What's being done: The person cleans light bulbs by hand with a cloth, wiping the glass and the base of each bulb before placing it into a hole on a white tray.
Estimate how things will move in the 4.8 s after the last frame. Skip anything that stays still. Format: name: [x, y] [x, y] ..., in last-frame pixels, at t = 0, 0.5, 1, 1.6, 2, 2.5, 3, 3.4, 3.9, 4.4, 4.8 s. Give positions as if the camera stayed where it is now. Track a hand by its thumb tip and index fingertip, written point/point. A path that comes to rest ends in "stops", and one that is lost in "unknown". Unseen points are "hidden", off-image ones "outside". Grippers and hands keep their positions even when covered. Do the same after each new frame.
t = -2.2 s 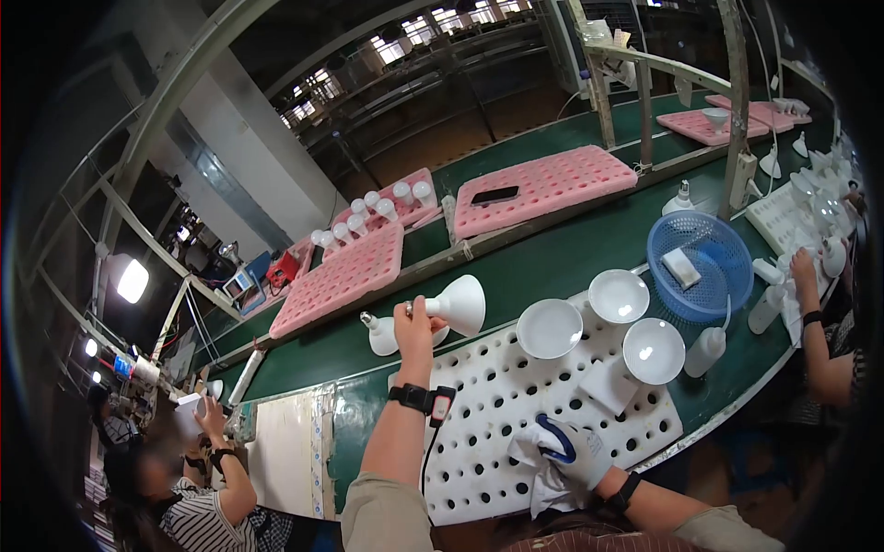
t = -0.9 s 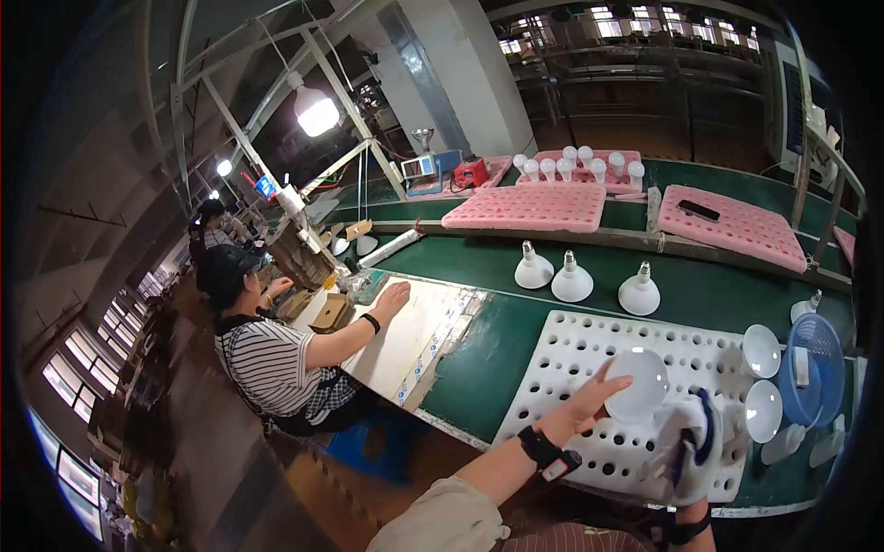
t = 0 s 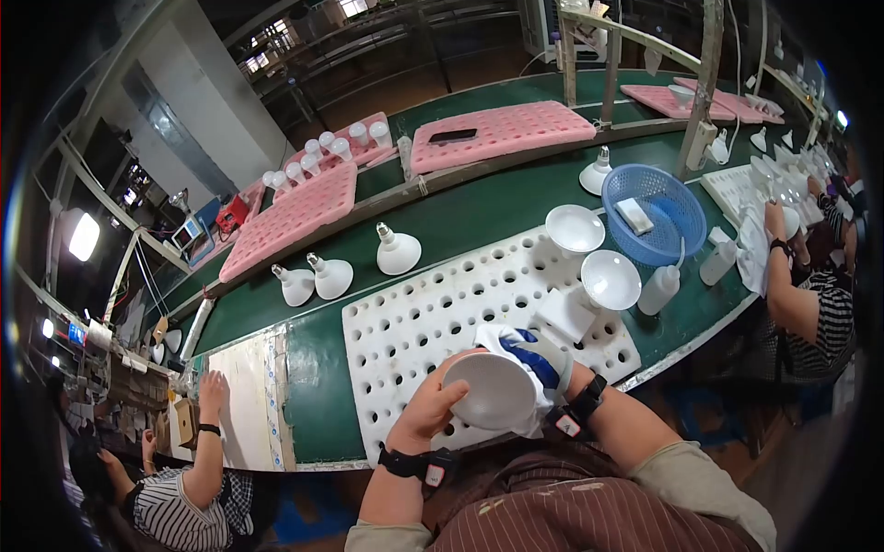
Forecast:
white reflector light bulb: [489, 391] [483, 380] [470, 390] [466, 383] [464, 383] [462, 372] [461, 360] [449, 369] [491, 383] [499, 376] [493, 383]
white cleaning cloth: [517, 364] [515, 378] [516, 399] [515, 403] [517, 404] [517, 397] [518, 400] [507, 409] [518, 426] stops
white rectangular sponge: [564, 316] [564, 316] [564, 316] [564, 316] [564, 316] [564, 316] [564, 316] [564, 316] [558, 311] [494, 340] [495, 353]
left hand: [460, 378]/[479, 351] [484, 380]/[449, 337] [466, 397]/[455, 346] [458, 398]/[438, 345] [454, 405]/[443, 345] [452, 407]/[440, 349] [444, 381]/[444, 340] [450, 401]/[431, 331] [489, 398]/[465, 348] [505, 391]/[488, 346] [500, 399]/[483, 351]
right hand: [499, 353]/[488, 344] [505, 341]/[498, 330] [497, 393]/[477, 363] [493, 392]/[484, 367] [492, 397]/[489, 380] [489, 388]/[491, 373] [485, 384]/[487, 369] [472, 399]/[470, 384] [553, 331]/[547, 303] [504, 356]/[488, 330] [506, 369]/[492, 342]

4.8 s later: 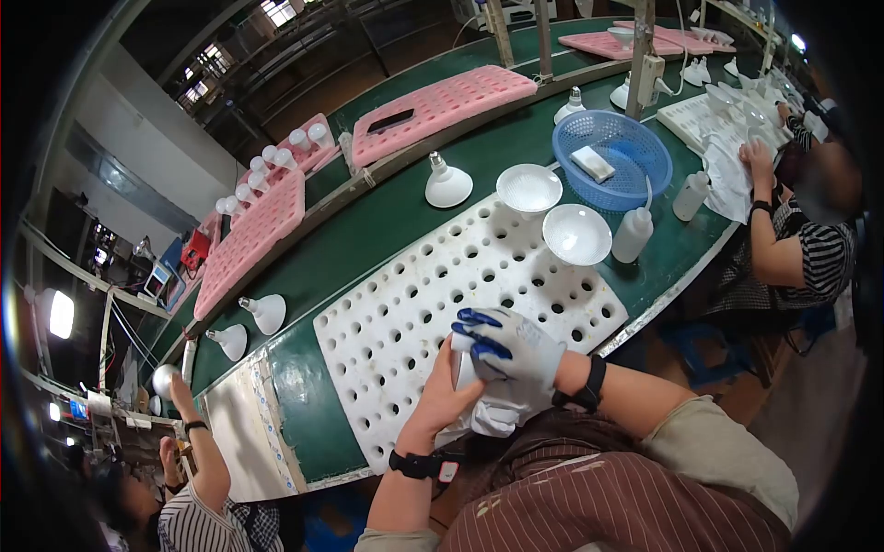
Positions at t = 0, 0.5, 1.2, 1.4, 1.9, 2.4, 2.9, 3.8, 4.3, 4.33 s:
white reflector light bulb: [470, 370] [477, 360] [464, 368] [472, 362] [476, 361] [451, 369] [467, 366] [450, 380] [444, 378] [444, 377]
white rectangular sponge: [466, 338] [472, 317] [463, 353] [469, 325] [475, 323] [448, 357] [478, 333] [444, 363] [437, 365] [436, 363]
left hand: [482, 384]/[456, 336] [485, 385]/[455, 334] [487, 371]/[468, 342] [481, 377]/[451, 341] [487, 382]/[460, 337] [475, 376]/[452, 344] [471, 383]/[451, 342] [473, 389]/[445, 354] [460, 384]/[436, 352] [460, 383]/[436, 351]
right hand: [479, 353]/[459, 327] [482, 330]/[468, 307] [482, 374]/[457, 349] [477, 335]/[465, 322] [481, 327]/[467, 317] [467, 383]/[441, 358] [486, 336]/[466, 324] [462, 389]/[435, 363] [453, 380]/[429, 353] [454, 375]/[432, 347]

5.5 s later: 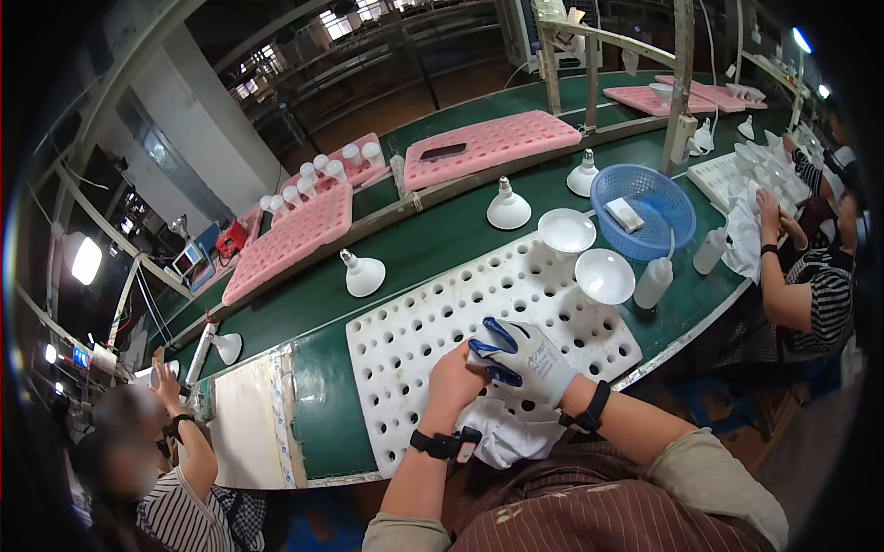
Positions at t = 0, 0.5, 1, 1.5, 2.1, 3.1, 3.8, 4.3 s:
white reflector light bulb: [478, 364] [474, 371] [472, 393] [454, 391] [459, 388] [458, 368] [444, 390] [421, 404]
white cleaning cloth: [507, 433] [507, 433] [507, 433] [507, 433] [507, 433] [507, 433] [507, 433] [485, 435]
white rectangular sponge: [482, 348] [489, 345] [481, 362] [460, 372] [509, 365] [474, 362] [509, 322] [507, 346]
left hand: [500, 371]/[476, 344] [487, 383]/[467, 348] [479, 412]/[462, 367] [466, 395]/[440, 368] [428, 399]/[392, 386] [472, 404]/[467, 395] [471, 403]/[468, 386] [440, 413]/[434, 399]
right hand: [496, 372]/[479, 342] [497, 355]/[486, 333] [488, 370]/[472, 352] [470, 387]/[457, 361] [513, 358]/[496, 351] [496, 392]/[473, 365] [509, 337]/[500, 305] [501, 434]/[482, 418]

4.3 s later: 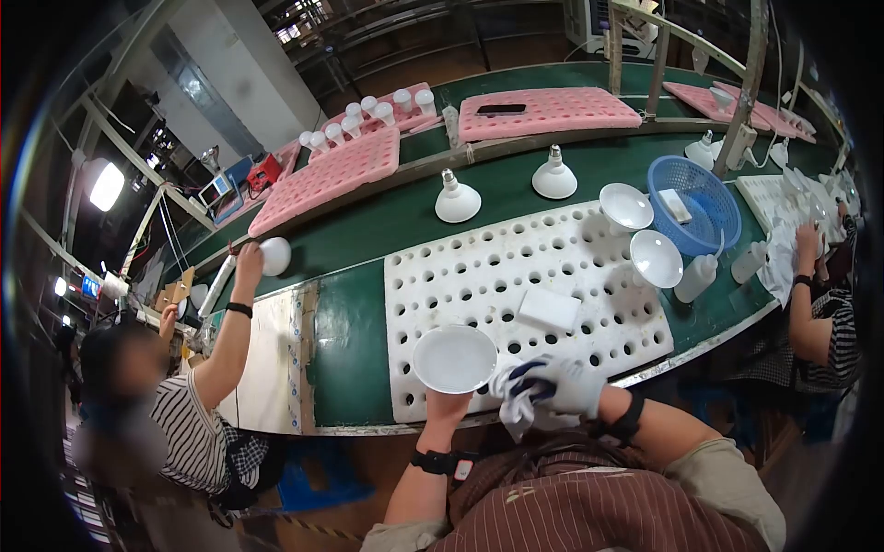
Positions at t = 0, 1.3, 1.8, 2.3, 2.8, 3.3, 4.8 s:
white reflector light bulb: [453, 360] [448, 355] [486, 370] [485, 399] [387, 403] [481, 379] [423, 401]
white cleaning cloth: [522, 400] [469, 413] [521, 382] [523, 389] [469, 381] [469, 381] [476, 384]
white rectangular sponge: [550, 309] [550, 309] [550, 309] [550, 309] [507, 320] [510, 358] [590, 305]
left hand: [471, 372]/[467, 356] [513, 405]/[513, 383] [449, 403]/[436, 346] [489, 442]/[467, 350] [374, 436]/[364, 372] [502, 404]/[452, 339] [375, 417]/[435, 368]
right hand: [534, 402]/[518, 382] [459, 393]/[466, 332] [523, 398]/[505, 343] [526, 378]/[519, 348] [501, 354]/[498, 300] [537, 385]/[519, 344] [475, 385]/[459, 363]

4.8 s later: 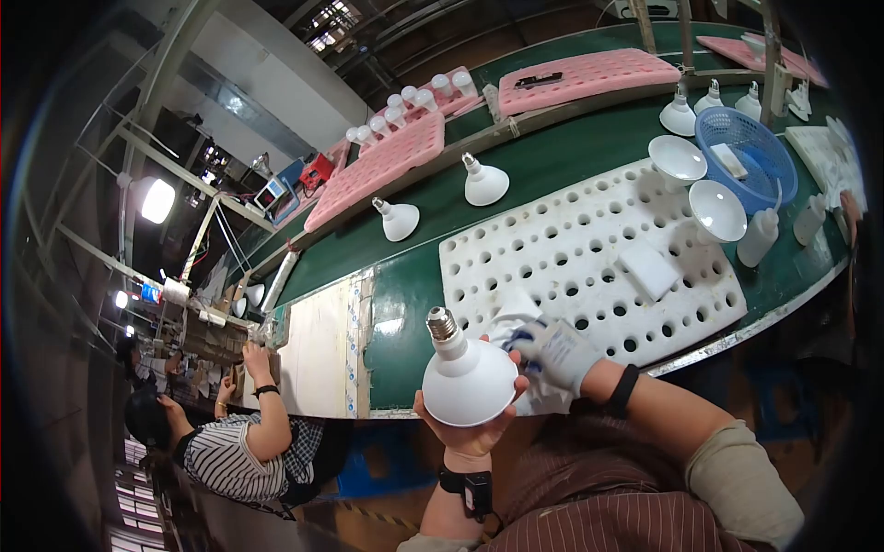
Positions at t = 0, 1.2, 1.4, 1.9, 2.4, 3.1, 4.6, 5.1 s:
white reflector light bulb: [467, 377] [525, 369] [533, 368] [541, 364] [540, 374] [526, 371] [530, 365] [505, 347]
white cleaning cloth: [532, 362] [538, 369] [584, 354] [597, 370] [594, 385] [576, 373] [614, 347] [596, 348]
left hand: [415, 394]/[481, 342] [556, 418]/[534, 348] [540, 411]/[502, 320] [524, 377]/[511, 316] [517, 397]/[517, 323] [503, 365]/[512, 320] [559, 374]/[564, 343] [516, 339]/[518, 327]
right hand: [530, 363]/[513, 340] [534, 336]/[526, 301] [575, 318]/[560, 302] [597, 372]/[580, 330] [590, 378]/[571, 348] [577, 386]/[567, 349] [610, 338]/[611, 297] [573, 333]/[568, 312]

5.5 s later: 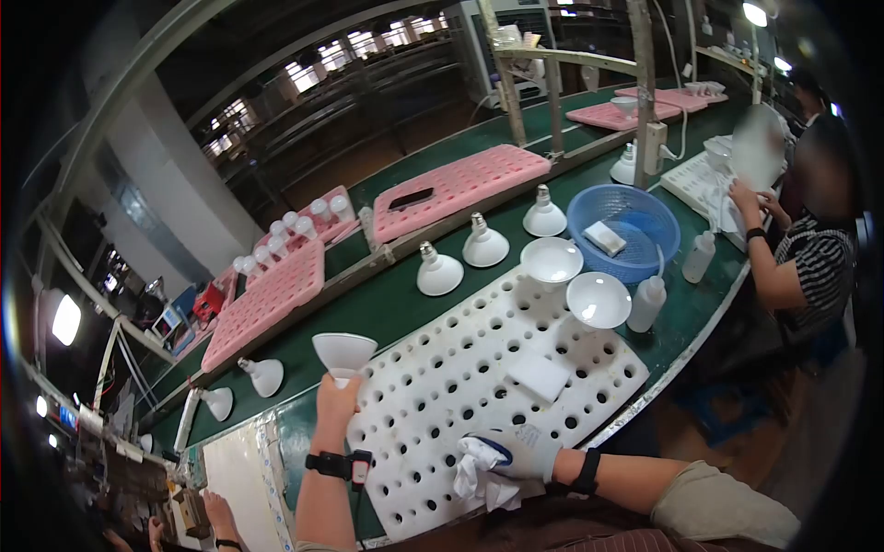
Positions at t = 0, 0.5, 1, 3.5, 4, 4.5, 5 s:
white reflector light bulb: [343, 355] [354, 332] [282, 375] stops
white reflector light bulb: [597, 301] [597, 301] [598, 300] hidden [459, 453] [464, 449] [462, 441]
white cleaning cloth: [482, 473] [480, 468] [489, 482] [459, 449] [516, 476] [524, 470] [522, 467]
left hand: [357, 377]/[345, 374] [342, 312]/[332, 300] [591, 299]/[583, 304] [441, 465]/[428, 428] [443, 462]/[431, 432] [447, 485]/[436, 420] [451, 464]/[434, 419]
right hand: [481, 461]/[464, 440] [479, 462]/[462, 443] [485, 466]/[480, 450] [497, 454]/[476, 422] [490, 467]/[483, 449] stops

